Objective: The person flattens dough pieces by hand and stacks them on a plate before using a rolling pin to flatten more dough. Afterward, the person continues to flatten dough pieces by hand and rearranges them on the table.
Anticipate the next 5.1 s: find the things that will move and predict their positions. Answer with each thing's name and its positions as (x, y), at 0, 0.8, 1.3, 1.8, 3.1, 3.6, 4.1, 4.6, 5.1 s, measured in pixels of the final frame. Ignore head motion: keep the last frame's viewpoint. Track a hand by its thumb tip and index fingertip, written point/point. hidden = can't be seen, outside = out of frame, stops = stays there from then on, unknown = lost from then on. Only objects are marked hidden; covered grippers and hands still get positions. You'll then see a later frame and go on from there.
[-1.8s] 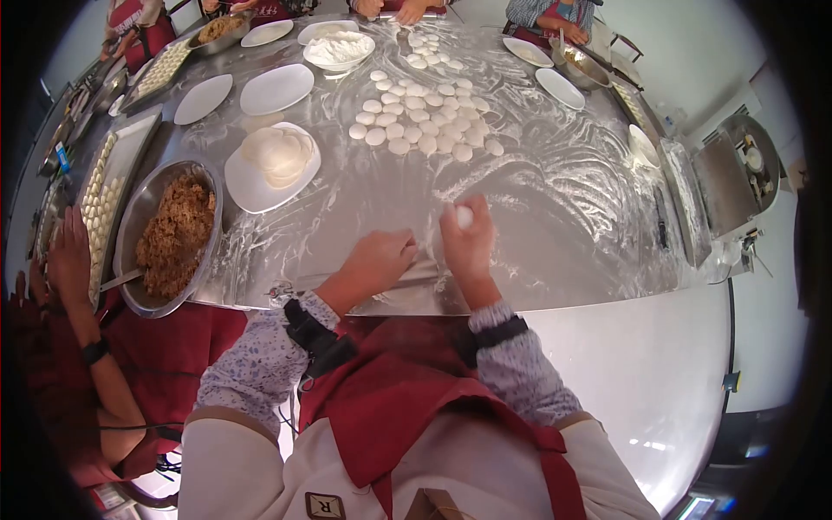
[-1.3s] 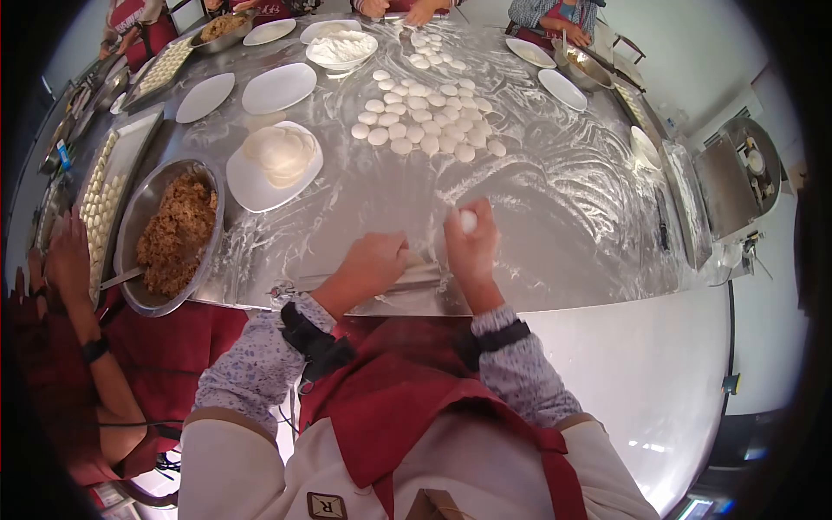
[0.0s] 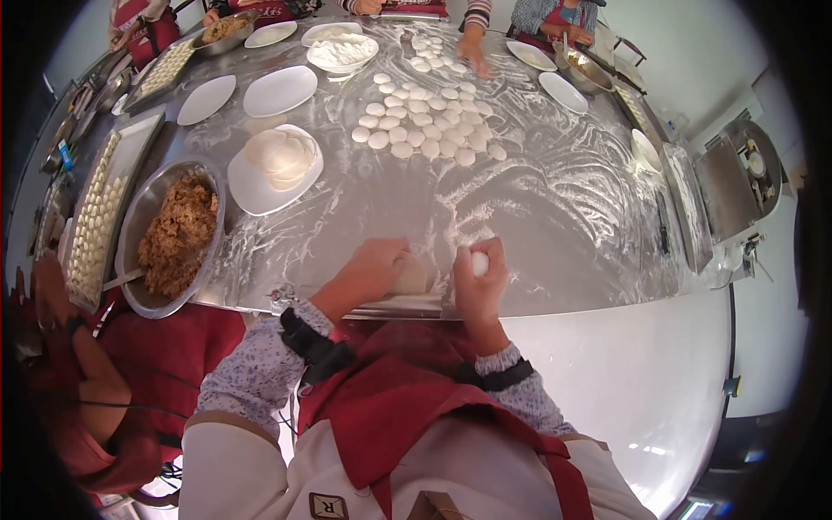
metal lever rolling pin with white knob: (390, 308) (387, 282) (380, 299) (365, 305) (369, 290) (370, 296) (385, 298) (388, 301) (388, 304)
flat round dough wrapper: (408, 274) (417, 256) (424, 267) (281, 148) (261, 134) (270, 103) (284, 154) stops
small white dough piece: (402, 149) (402, 149) (402, 149) (402, 149) (402, 149) (402, 149) (397, 150) (372, 235) (407, 266)
left hand: (403, 257)/(405, 251) (413, 252)/(415, 245) (411, 266)/(408, 252) (270, 130)/(268, 129) (240, 136)/(238, 138) (247, 89)/(247, 91) (403, 169)/(415, 158) (378, 230)/(372, 223) (412, 264)/(405, 258)
right hand: (460, 248)/(470, 252) (447, 203)/(458, 206) (459, 235)/(467, 242) (466, 258)/(474, 264) (459, 251)/(468, 251) (456, 256)/(466, 259) (455, 248)/(464, 250) (457, 251)/(466, 254) (459, 254)/(468, 257)

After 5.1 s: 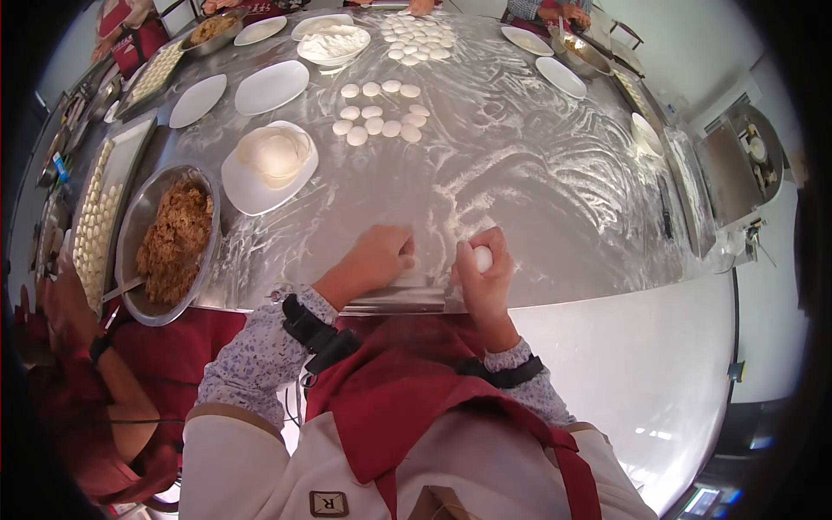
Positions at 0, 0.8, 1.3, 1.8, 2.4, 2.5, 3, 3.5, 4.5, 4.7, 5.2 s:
metal lever rolling pin with white knob: (389, 302) (383, 270) (385, 270) (386, 273) (389, 300) (386, 295) (387, 289) (385, 288) (374, 290) (372, 288) (372, 298)
small white dough piece: (407, 260) (420, 241) (421, 240) (419, 253) (407, 270) (408, 267) (409, 266) (411, 264) (421, 266) (424, 254) (277, 151)
left hand: (412, 259)/(405, 252) (420, 232)/(414, 231) (418, 234)/(413, 228) (412, 241)/(409, 235) (399, 249)/(400, 244) (400, 250)/(400, 246) (398, 255)/(400, 255) (401, 258)/(403, 253) (413, 259)/(411, 255) (418, 256)/(417, 247) (264, 136)/(258, 122)
right hand: (459, 247)/(469, 250) (436, 183)/(447, 183) (440, 186)/(451, 189) (441, 191)/(452, 191) (459, 233)/(469, 235) (459, 236)/(468, 237) (456, 226)/(465, 228) (456, 218)/(467, 220) (461, 222)/(467, 231) (456, 219)/(465, 222) (460, 232)/(469, 236)

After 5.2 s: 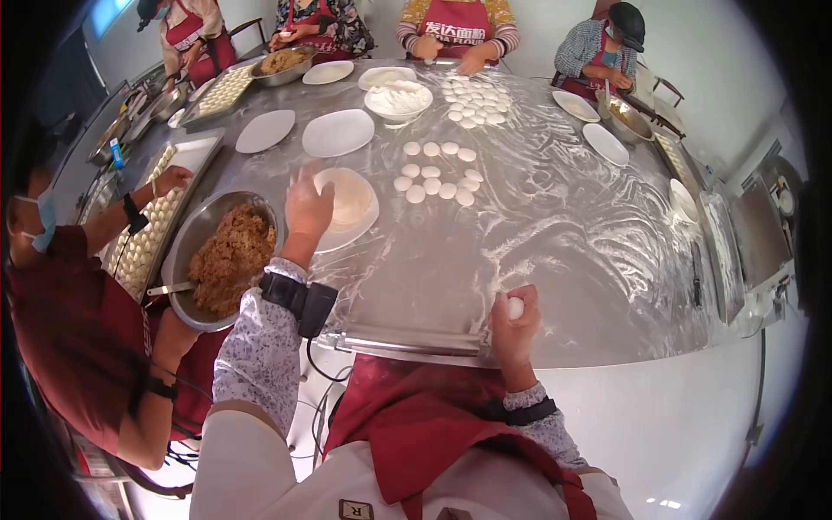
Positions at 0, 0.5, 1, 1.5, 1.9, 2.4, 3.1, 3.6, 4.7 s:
metal lever rolling pin with white knob: (413, 344) (419, 342) (423, 345) (427, 349) (428, 341) (427, 339) (431, 325) stops
small white dough piece: (416, 194) (412, 201) (418, 307) (457, 325) (458, 320) (456, 317) (456, 310) (455, 314) (466, 306)
left hand: (334, 183)/(328, 169) (421, 222)/(423, 213) (418, 306)/(415, 295) (458, 320)/(454, 312) (457, 311)/(453, 306) (454, 306)/(450, 302) (453, 310)/(450, 306) (450, 308)/(449, 302) (461, 301)/(463, 297)
right hand: (501, 295)/(508, 299) (497, 296)/(505, 300) (499, 297)/(508, 301) (498, 302)/(507, 305) (499, 290)/(507, 292) (497, 285)/(507, 287) (493, 266)/(503, 268) (492, 266)/(500, 267) (489, 260)/(500, 262)

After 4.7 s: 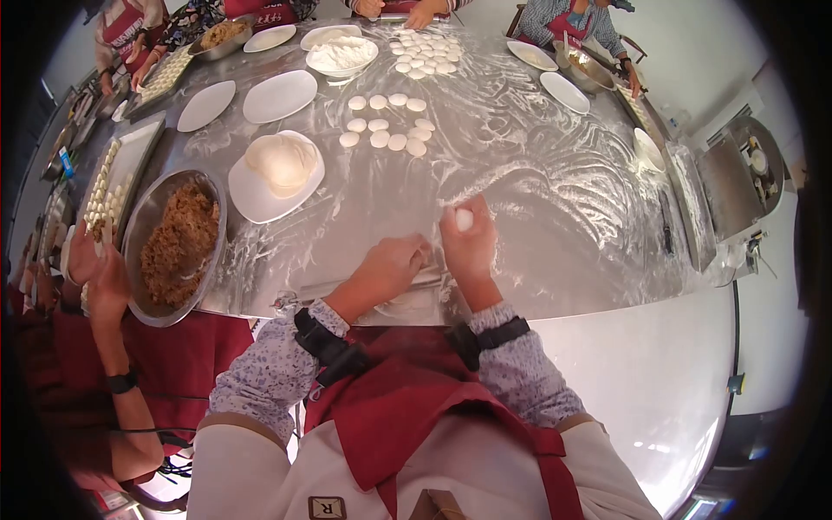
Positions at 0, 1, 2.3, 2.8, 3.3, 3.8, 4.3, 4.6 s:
metal lever rolling pin with white knob: (387, 283) (386, 284) (372, 305) (393, 302) (391, 310) (392, 312) (390, 313) (389, 289)
small white dough piece: (426, 261) (422, 258) (277, 163) stops
small white dough piece: (416, 147) (416, 147) (416, 147) (430, 190) (426, 273) (440, 275) (418, 285) (423, 268)
left hand: (420, 256)/(421, 251) (411, 253)/(413, 251) (328, 144)/(333, 135) (420, 186)/(424, 180) (427, 269)/(426, 256) (443, 267)/(442, 258) (418, 280)/(414, 273) (421, 263)/(415, 259)
right hand: (446, 210)/(458, 211) (446, 210)/(458, 211) (459, 246)/(468, 250) (459, 245)/(470, 246) (459, 252)/(470, 253) (462, 256)/(471, 260) (460, 251)/(472, 253) (454, 223)/(464, 225)

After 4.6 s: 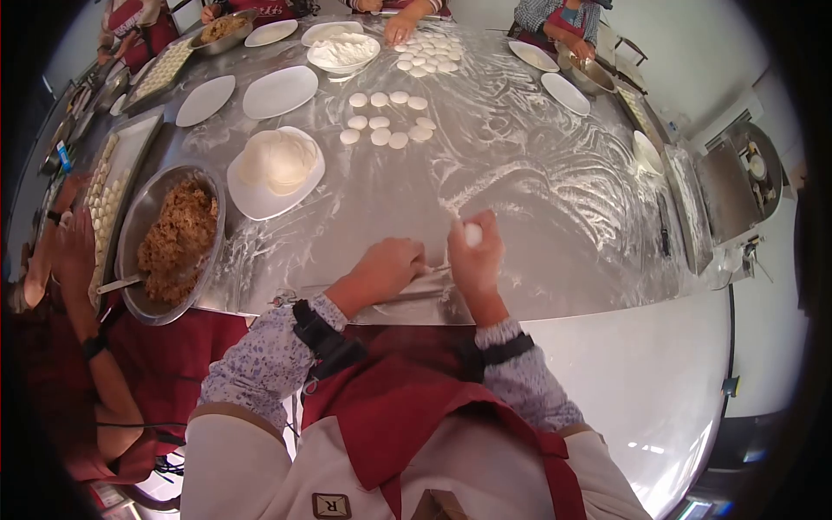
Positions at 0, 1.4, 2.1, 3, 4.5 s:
metal lever rolling pin with white knob: (390, 289) (388, 287) (392, 315) (390, 304) (387, 293)
small white dough piece: (424, 268) (423, 263) (406, 285) (411, 278) (416, 270)
left hand: (422, 262)/(416, 258) (418, 257)/(414, 252) (398, 268)/(395, 264) (400, 267)/(403, 262) (409, 261)/(408, 258)
right hand: (455, 223)/(465, 225) (449, 211)/(461, 212) (464, 260)/(473, 262) (461, 247)/(471, 249) (460, 225)/(468, 231)

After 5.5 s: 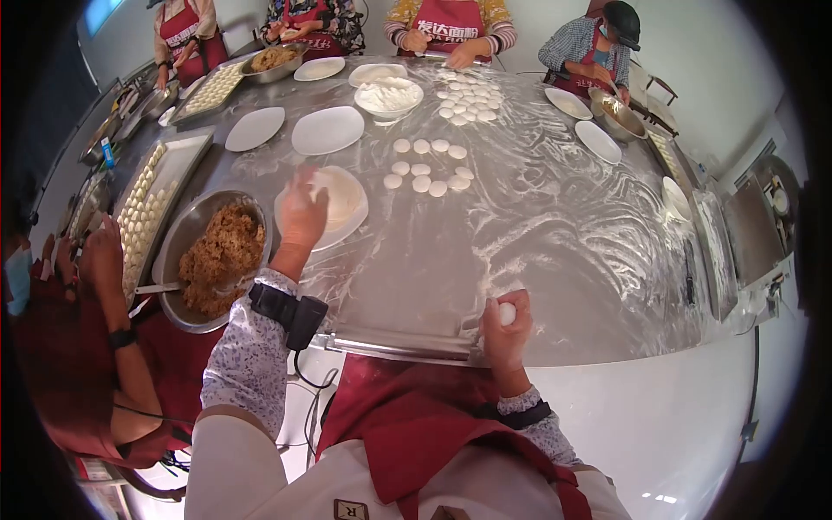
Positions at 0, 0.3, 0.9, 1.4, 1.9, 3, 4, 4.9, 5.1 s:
metal lever rolling pin with white knob: (403, 347) (418, 339) (416, 346) (416, 326) (417, 321) (420, 330) (420, 338) (421, 330) (417, 349)
small white dough piece: (438, 188) (442, 181) (411, 286) (450, 306) (452, 299) (453, 311) (446, 318) (456, 308) (434, 320)
left hand: (328, 191)/(324, 173) (439, 187)/(444, 171) (411, 280)/(409, 273) (451, 303)/(447, 299) (448, 295)/(444, 290) (451, 304)/(450, 299) (439, 307)/(439, 303) (455, 306)/(455, 302) (432, 301)/(434, 296)
right hand: (490, 301)/(497, 305) (488, 289)/(497, 293) (487, 298)/(495, 300) (479, 261)/(488, 264) (476, 251)/(487, 252) (487, 277)/(495, 281) (489, 287)/(500, 288) (485, 272)/(495, 272) (492, 302)/(498, 306)

